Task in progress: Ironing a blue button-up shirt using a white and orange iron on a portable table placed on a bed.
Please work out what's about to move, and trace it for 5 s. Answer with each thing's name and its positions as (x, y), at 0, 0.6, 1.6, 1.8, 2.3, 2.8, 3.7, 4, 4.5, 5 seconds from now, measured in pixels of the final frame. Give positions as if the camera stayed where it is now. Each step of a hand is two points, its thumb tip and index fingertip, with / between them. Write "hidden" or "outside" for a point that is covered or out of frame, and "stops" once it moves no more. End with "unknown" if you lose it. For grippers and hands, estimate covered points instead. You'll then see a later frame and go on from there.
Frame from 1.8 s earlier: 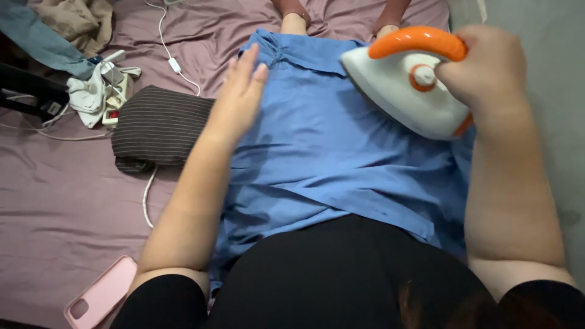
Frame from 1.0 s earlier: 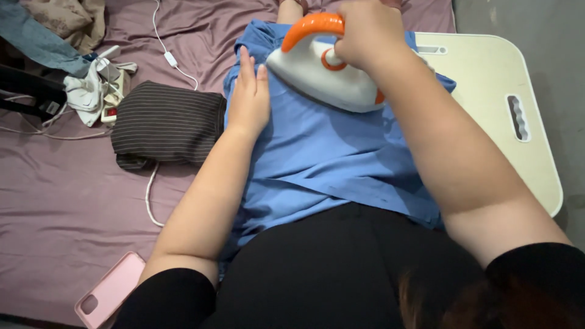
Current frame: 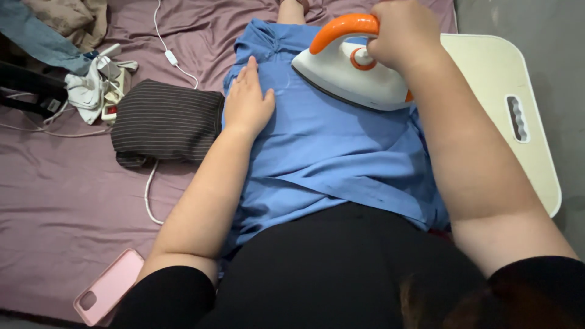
white and orange iron: (355, 69) (356, 71) (379, 107) (378, 105) (381, 83) (378, 106) (402, 104) (418, 105) (414, 103) (323, 83)
left hand: (271, 91)/(248, 56) (288, 106)/(252, 55) (296, 121)/(291, 95) (296, 116)/(291, 100) (267, 91)/(262, 69) (281, 103)/(243, 65) (263, 90)/(237, 65) (267, 92)/(238, 65) (275, 109)/(236, 66) (282, 122)/(235, 67)
right hand: (375, 44)/(375, 30) (378, 47)/(375, 29) (402, 86)/(394, 70) (402, 83)/(395, 66) (407, 61)/(406, 46) (396, 83)/(393, 65) (429, 86)/(427, 67) (447, 87)/(448, 69) (443, 83)/(446, 65) (343, 59)/(338, 42)

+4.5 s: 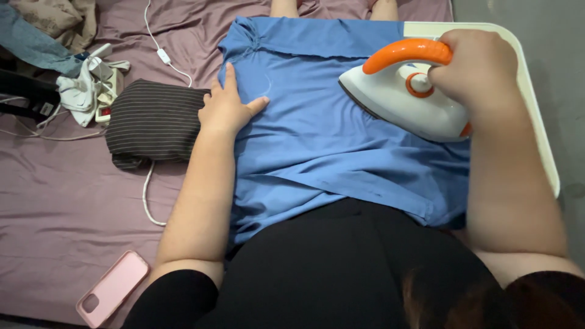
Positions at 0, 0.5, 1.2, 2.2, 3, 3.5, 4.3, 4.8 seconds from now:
white and orange iron: (409, 94) (315, 77) (340, 68) (387, 101) (403, 108) (414, 99) (431, 100) (482, 44)
left hand: (268, 105)/(226, 63) (276, 118)/(226, 64) (276, 116)/(226, 65) (273, 97)/(229, 66) (292, 118)/(282, 79) (293, 126)/(293, 96) (291, 123)/(270, 79) (274, 92)/(249, 57)
right hand: (437, 72)/(440, 53) (334, 52)/(328, 34) (362, 44)/(357, 25) (413, 83)/(408, 68) (434, 90)/(431, 72) (444, 80)/(447, 65) (464, 84)/(468, 65) (511, 62)/(528, 46)

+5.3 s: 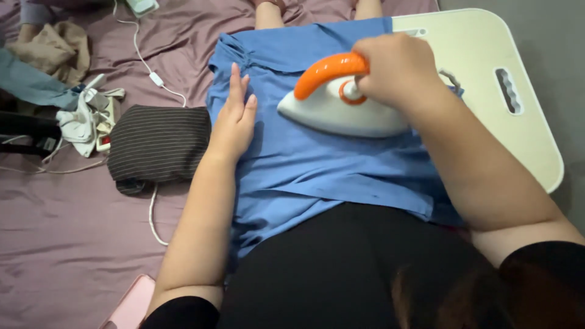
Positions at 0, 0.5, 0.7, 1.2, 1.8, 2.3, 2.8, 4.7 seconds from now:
white and orange iron: (343, 101) (439, 75) (490, 36) (555, 34) (538, 23) (532, 28) stops
blue button-up shirt: (324, 148) (324, 148) (324, 148) (324, 148) (342, 139) (344, 134) (339, 138) (328, 152)
left hand: (253, 98)/(233, 65) (275, 118)/(273, 92) (271, 118)/(266, 91) (267, 113)/(253, 90) (259, 112)/(258, 97) (249, 102)/(247, 97) (238, 93)/(235, 96) (207, 127)/(212, 124)
right hand: (363, 79)/(358, 64) (475, 55)/(475, 33) (520, 35)/(532, 9) (551, 64)/(558, 48) (517, 56)/(528, 43) (529, 83)/(581, 63) (434, 129)/(449, 107) outside/(419, 11)

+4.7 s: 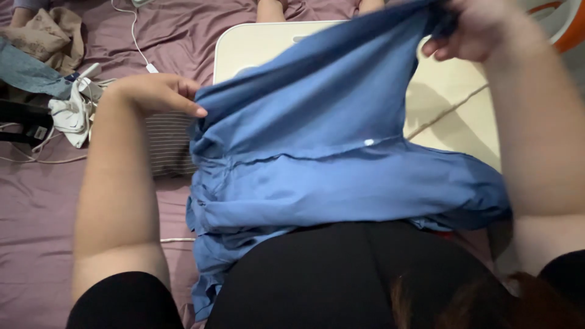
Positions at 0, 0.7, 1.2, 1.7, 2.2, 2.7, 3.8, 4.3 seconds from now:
blue button-up shirt: (324, 146) (339, 124) (336, 149) (332, 151) (333, 152) (333, 143) (331, 118) (330, 133)
left hand: (202, 118)/(207, 115) (188, 36)/(180, 16) (207, 150)/(219, 136) (256, 89)/(258, 82) (258, 99)/(242, 90) (248, 60)/(242, 55) (241, 14)/(216, 2) (290, 91)/(283, 69)

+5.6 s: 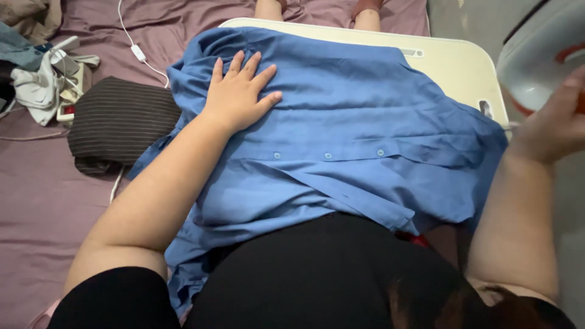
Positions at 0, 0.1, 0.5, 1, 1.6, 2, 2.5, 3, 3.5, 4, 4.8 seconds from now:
white and orange iron: (544, 59) (545, 48) (356, 100) (338, 100) (347, 97) (367, 83) (412, 92) (445, 84) (355, 80) (332, 93) (370, 100)
left hand: (279, 99)/(273, 68) (280, 98)/(274, 68) (243, 57)/(242, 37) (257, 60)/(253, 54) (254, 83)/(250, 69) (273, 125)/(269, 81) (288, 129)/(284, 79) (299, 122)/(300, 69) (258, 65)/(258, 40) (237, 77)/(229, 50) (282, 128)/(277, 90)
right hand: (574, 75)/(575, 65) (557, 71)/(553, 58) (371, 87)/(375, 59) (365, 81)/(360, 54) (374, 73)/(367, 53) (396, 66)/(394, 47) (442, 79)/(444, 58) (488, 75)/(492, 53) (384, 54)/(388, 44) (361, 73)/(351, 55) (399, 79)/(394, 64)

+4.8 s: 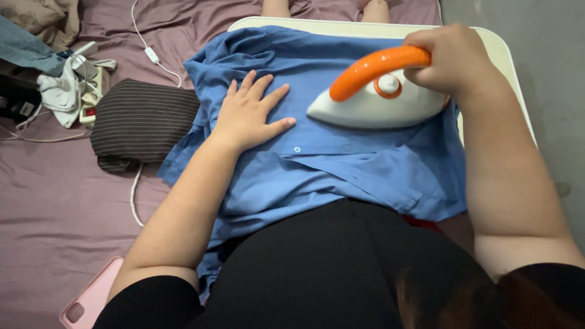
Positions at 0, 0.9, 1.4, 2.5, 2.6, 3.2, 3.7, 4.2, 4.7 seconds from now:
white and orange iron: (379, 93) (401, 79) (416, 100) (432, 103) (431, 106) (430, 102) (432, 97) (433, 97) (439, 94)
left hand: (292, 124)/(286, 87) (295, 133)/(284, 86) stops
right hand: (410, 71)/(404, 56) (436, 64)/(434, 41) (452, 85)/(449, 67) (473, 90)/(474, 73) (472, 92)/(472, 75) (471, 86)/(471, 70) (472, 82)/(473, 66) (473, 82)/(476, 65) (482, 80)/(489, 59)

